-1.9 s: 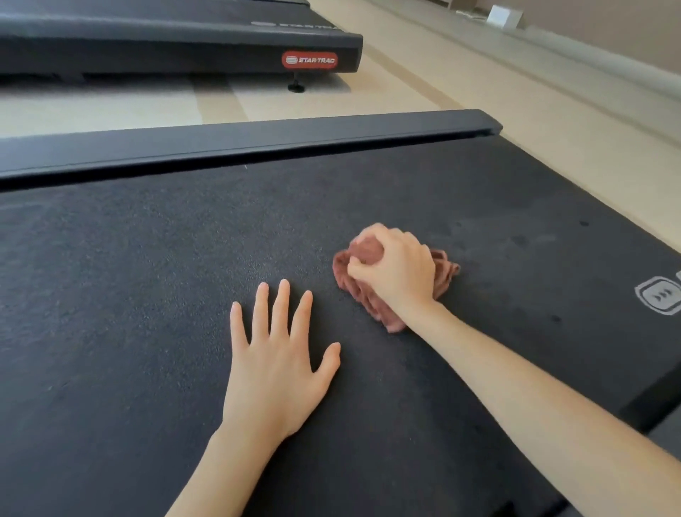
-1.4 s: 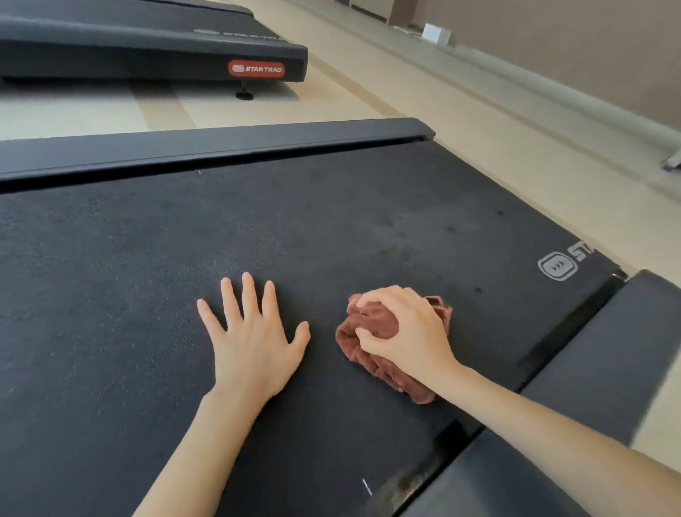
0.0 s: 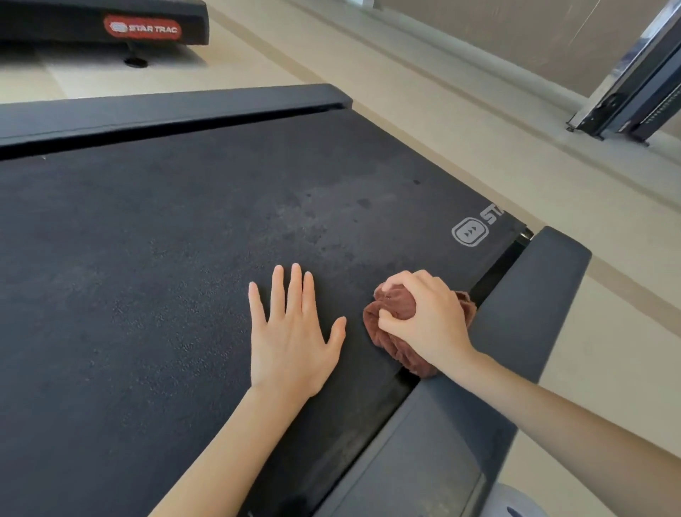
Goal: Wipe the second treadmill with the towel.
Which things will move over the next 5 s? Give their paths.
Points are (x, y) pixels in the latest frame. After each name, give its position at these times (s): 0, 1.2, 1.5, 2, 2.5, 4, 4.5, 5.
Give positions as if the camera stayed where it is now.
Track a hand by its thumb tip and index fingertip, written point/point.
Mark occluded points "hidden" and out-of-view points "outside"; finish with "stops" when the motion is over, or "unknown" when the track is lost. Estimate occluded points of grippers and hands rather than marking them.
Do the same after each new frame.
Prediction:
brown towel: (413, 327) (307, 209) (336, 239) (411, 282) (416, 279) (450, 231) (403, 209) (416, 227)
left hand: (339, 313)/(304, 267) (281, 254)/(243, 229) (281, 259)/(242, 230) (348, 283)/(305, 246) (343, 285)/(303, 248) (375, 230)/(336, 208) (376, 230)/(335, 211) (342, 215)/(308, 194)
right hand: (377, 312)/(383, 295) (272, 206)/(274, 194) (304, 235)/(304, 222) (381, 281)/(376, 267) (389, 275)/(385, 257) (421, 226)/(421, 215) (379, 202)/(376, 190) (390, 224)/(383, 215)

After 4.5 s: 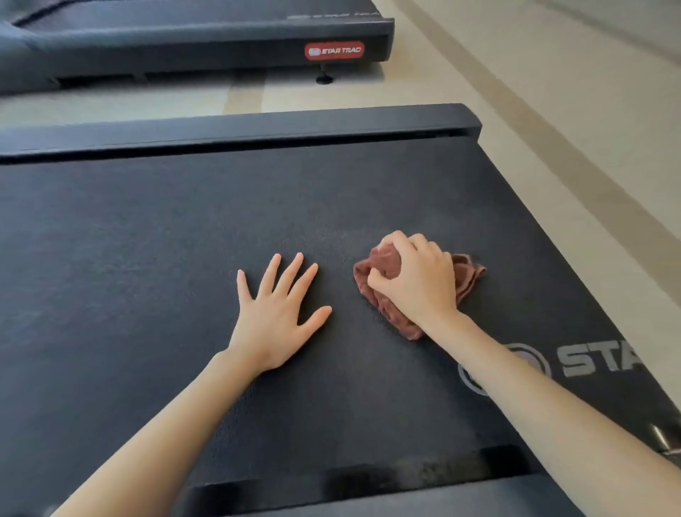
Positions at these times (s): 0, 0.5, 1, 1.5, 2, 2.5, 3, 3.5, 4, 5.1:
brown towel: (411, 288) (399, 322) (370, 281) (370, 269) (460, 253) (491, 316) (472, 233) (447, 243) (554, 366) (618, 376)
left hand: (329, 303)/(313, 261) (316, 269)/(304, 232) (294, 256)/(288, 222) (288, 258)/(285, 222) (369, 285)/(358, 242) (421, 279)/(407, 235) (419, 271)/(400, 227) (395, 262)/(374, 221) (400, 267)/(382, 227) (461, 298)/(436, 252)
right hand: (371, 269)/(384, 251) (354, 303)/(366, 287) (324, 262)/(349, 248) (336, 252)/(352, 236) (426, 224)/(449, 216) (450, 289)/(464, 275) (438, 214)/(459, 201) (411, 220)/(429, 211) (511, 340)/(523, 316) (574, 343)/(590, 325)

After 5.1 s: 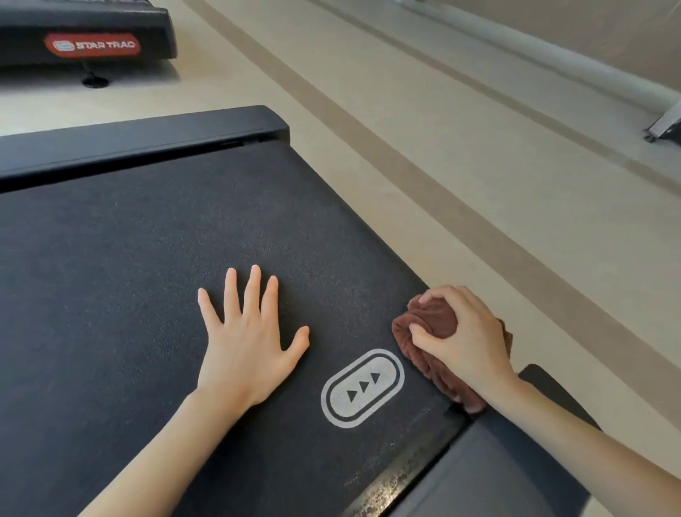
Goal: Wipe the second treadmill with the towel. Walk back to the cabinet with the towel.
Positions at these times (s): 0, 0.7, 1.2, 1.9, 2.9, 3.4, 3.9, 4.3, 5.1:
brown towel: (447, 348) (317, 412) outside hidden hidden hidden hidden hidden hidden
left hand: (305, 326)/(271, 278) (113, 490)/(107, 419) unknown
right hand: (411, 330)/(418, 308) (254, 424)/(259, 386) unknown

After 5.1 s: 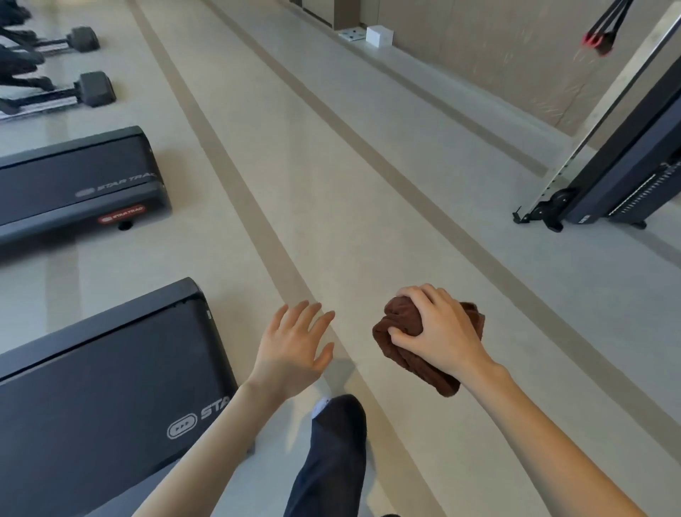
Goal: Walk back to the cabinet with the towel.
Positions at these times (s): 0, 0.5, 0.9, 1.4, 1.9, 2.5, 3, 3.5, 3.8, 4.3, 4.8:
brown towel: (426, 339) (389, 193) (392, 132) (381, 73) (350, 24) (348, 13) (343, 2) outside outside outside outside
left hand: (326, 347)/(326, 317) (316, 183)/(314, 175) (331, 136)/(330, 122) (336, 82)/(334, 73) (313, 16)/(313, 19) (319, 9)/(319, 12) (321, 4)/(320, 7) outside outside outside outside
right hand: (387, 327)/(395, 299) (364, 184)/(374, 169) (373, 127)/(379, 117) (364, 70)/(369, 64) (337, 20)/(343, 14) (337, 10)/(340, 7) outside outside outside outside outside

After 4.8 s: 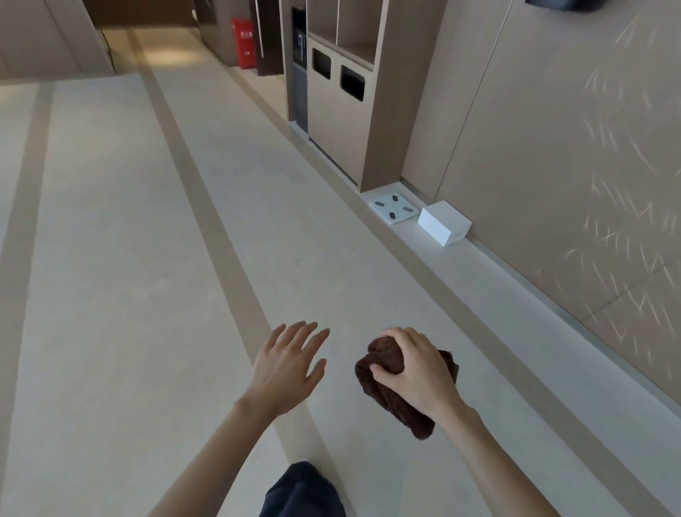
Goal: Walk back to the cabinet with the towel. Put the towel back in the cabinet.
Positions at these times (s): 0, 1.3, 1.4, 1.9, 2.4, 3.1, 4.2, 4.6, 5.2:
brown towel: (404, 383) (356, 135) (350, 121) (337, 91) (344, 67) (343, 54) (371, 52) stops
left hand: (321, 363)/(323, 332) (320, 137)/(321, 128) (316, 120)/(317, 113) (313, 88)/(315, 81) (322, 68)/(324, 62) (327, 50)/(332, 45) (364, 52)/(370, 51) (366, 48)/(370, 49) (369, 49)/(372, 50)
right hand: (371, 364)/(380, 337) (340, 130)/(345, 126) (336, 116)/(341, 112) (326, 86)/(332, 84) (335, 63)/(339, 62) (338, 50)/(344, 49) (373, 55)/(375, 57) (382, 44)/(383, 46) (373, 50)/(376, 46)

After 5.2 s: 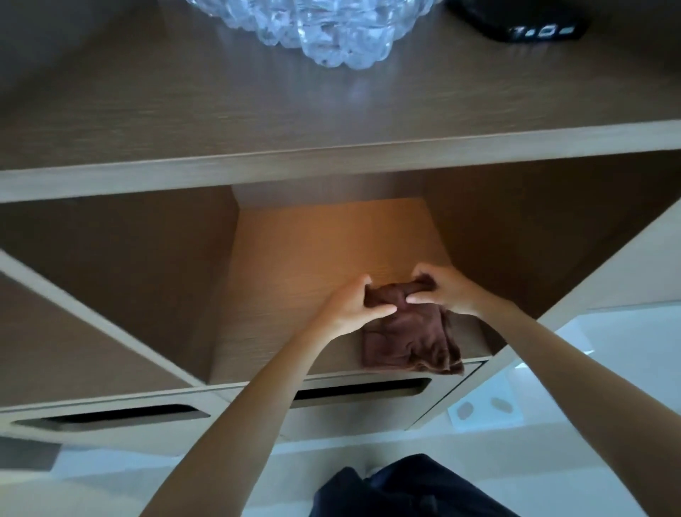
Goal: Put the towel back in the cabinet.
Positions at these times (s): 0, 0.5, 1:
brown towel: (410, 328) (387, 303) (400, 273)
left hand: (392, 312)/(374, 296) (390, 337)/(385, 296) (391, 300)/(392, 276)
right hand: (405, 301)/(412, 289) (408, 325)/(399, 289) (415, 296)/(408, 272)

